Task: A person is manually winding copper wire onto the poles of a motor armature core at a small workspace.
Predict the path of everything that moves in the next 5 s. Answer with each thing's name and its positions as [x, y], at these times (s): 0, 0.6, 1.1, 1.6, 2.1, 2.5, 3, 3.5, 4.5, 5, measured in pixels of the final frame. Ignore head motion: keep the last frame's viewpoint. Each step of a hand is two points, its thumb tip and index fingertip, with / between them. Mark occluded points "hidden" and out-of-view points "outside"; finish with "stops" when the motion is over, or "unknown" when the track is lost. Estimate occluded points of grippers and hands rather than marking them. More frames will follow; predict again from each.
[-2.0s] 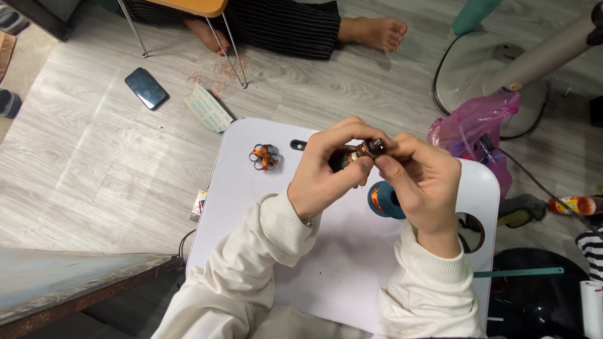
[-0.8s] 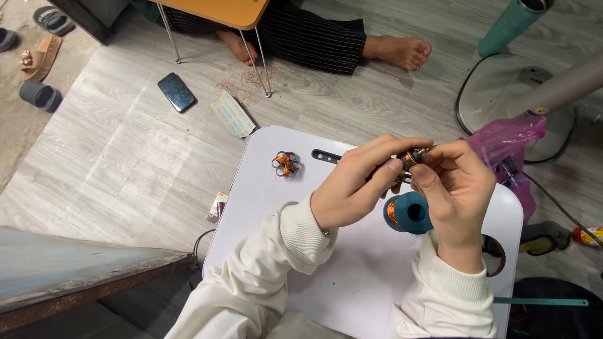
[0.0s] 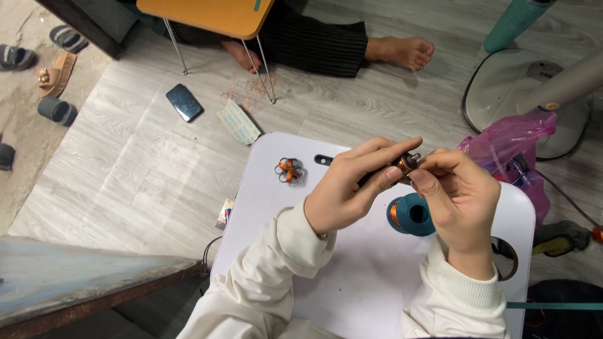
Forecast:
motor armature with copper windings: [398, 167] [382, 172] [383, 175] [395, 169] [380, 171] [381, 169] [388, 165] [385, 168] [384, 173] [396, 168]
left hand: [402, 175]/[420, 144] [392, 180]/[412, 158] [387, 187]/[414, 164] [401, 183]/[415, 142] [389, 184]/[411, 160] [396, 180]/[416, 154] [391, 161]/[412, 144] [381, 173]/[406, 154] [387, 179]/[409, 156] [394, 168]/[415, 143]
right hand: [412, 174]/[421, 171] [406, 172]/[415, 170] [405, 177]/[414, 179] [418, 173]/[427, 172] [407, 175]/[420, 175] [405, 171]/[418, 173] [410, 161]/[413, 169] [406, 164]/[407, 173] [407, 168]/[408, 176] [410, 165]/[408, 176]

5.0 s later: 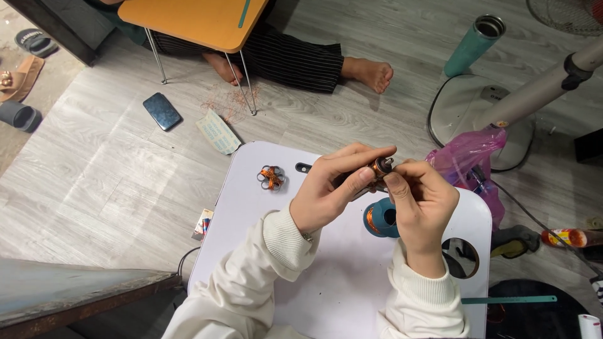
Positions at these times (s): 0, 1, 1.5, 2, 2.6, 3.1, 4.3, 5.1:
motor armature with copper windings: [375, 170] [363, 173] [357, 171] [358, 169] [362, 154] [342, 97] [380, 178] [377, 183]
left hand: [374, 170]/[392, 148] [365, 176]/[384, 161] [370, 182]/[379, 165] [369, 182]/[379, 167] [372, 164]/[383, 150] [360, 99]/[358, 88] [384, 183]/[414, 165] [385, 191]/[412, 163]
right hand: [388, 169]/[386, 179] [377, 176]/[378, 183] [447, 201]/[458, 168] unknown

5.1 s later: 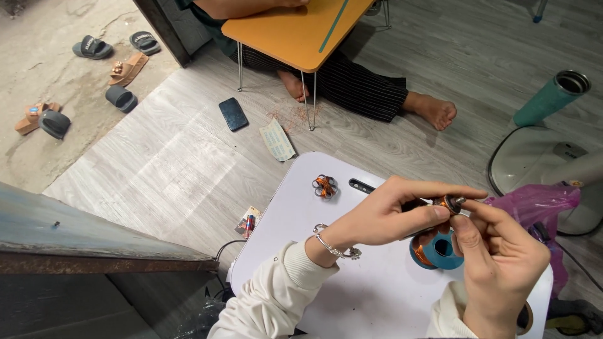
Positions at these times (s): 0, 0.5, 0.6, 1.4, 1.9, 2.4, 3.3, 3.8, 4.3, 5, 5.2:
left hand: [448, 214]/[479, 194] [449, 206]/[477, 185] [449, 203]/[477, 186] [439, 225]/[465, 208] [439, 225]/[462, 210] [448, 223]/[473, 204] [442, 211]/[475, 195] [447, 216]/[477, 199] [448, 209]/[475, 196] [447, 220]/[473, 198] [445, 212]/[470, 202]
right hand: [457, 220]/[464, 207] [459, 211]/[467, 205] [457, 211]/[467, 205] [449, 217]/[458, 223] [449, 218]/[461, 231] [449, 217]/[463, 230] [447, 217]/[457, 235] [456, 224]/[465, 235] [452, 218]/[459, 230] [465, 220]/[470, 223] [463, 218]/[467, 227]

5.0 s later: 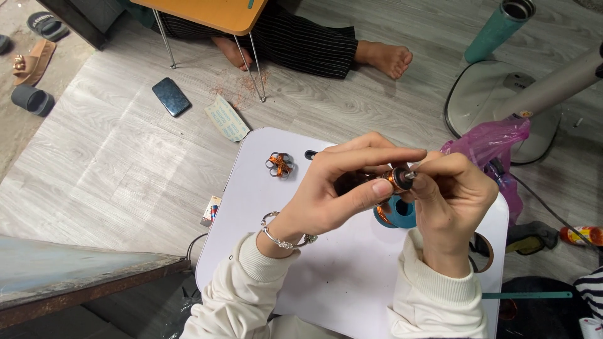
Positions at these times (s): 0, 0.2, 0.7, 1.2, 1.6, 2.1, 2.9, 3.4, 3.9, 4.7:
motor armature with copper windings: [389, 180] [389, 175] [391, 175] [379, 176] [378, 176] [393, 182] [391, 182] [404, 174] [393, 175] [383, 180]
left hand: [390, 186]/[414, 155] [387, 177]/[412, 161] [394, 181]/[417, 152] [392, 191]/[414, 161] [387, 195]/[412, 163] [386, 188]/[423, 165] [402, 196]/[427, 160] [403, 177]/[431, 150] [396, 183]/[426, 157] [393, 201]/[418, 171]
right hand: [412, 178]/[419, 179] [409, 178]/[416, 184] [413, 178]/[417, 177] [399, 182]/[410, 181] [400, 182]/[407, 176] [413, 192]/[415, 188] [412, 196]/[416, 189] [415, 188]/[422, 189] [408, 187]/[414, 183] [400, 190]/[406, 186]

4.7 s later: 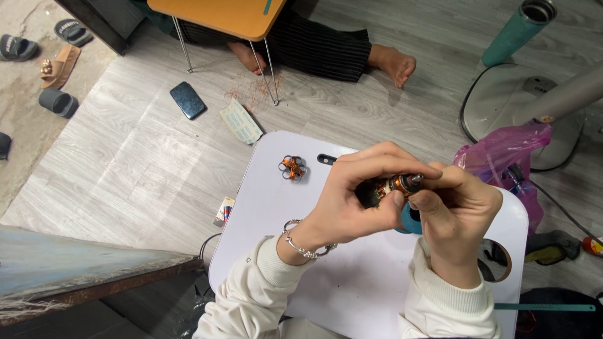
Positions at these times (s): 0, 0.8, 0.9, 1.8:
motor armature with copper windings: [393, 186] [406, 185] [403, 184] [399, 187]
left hand: [402, 208]/[428, 178] [406, 190]/[436, 157] [406, 196]/[436, 159] [405, 202]/[437, 173]

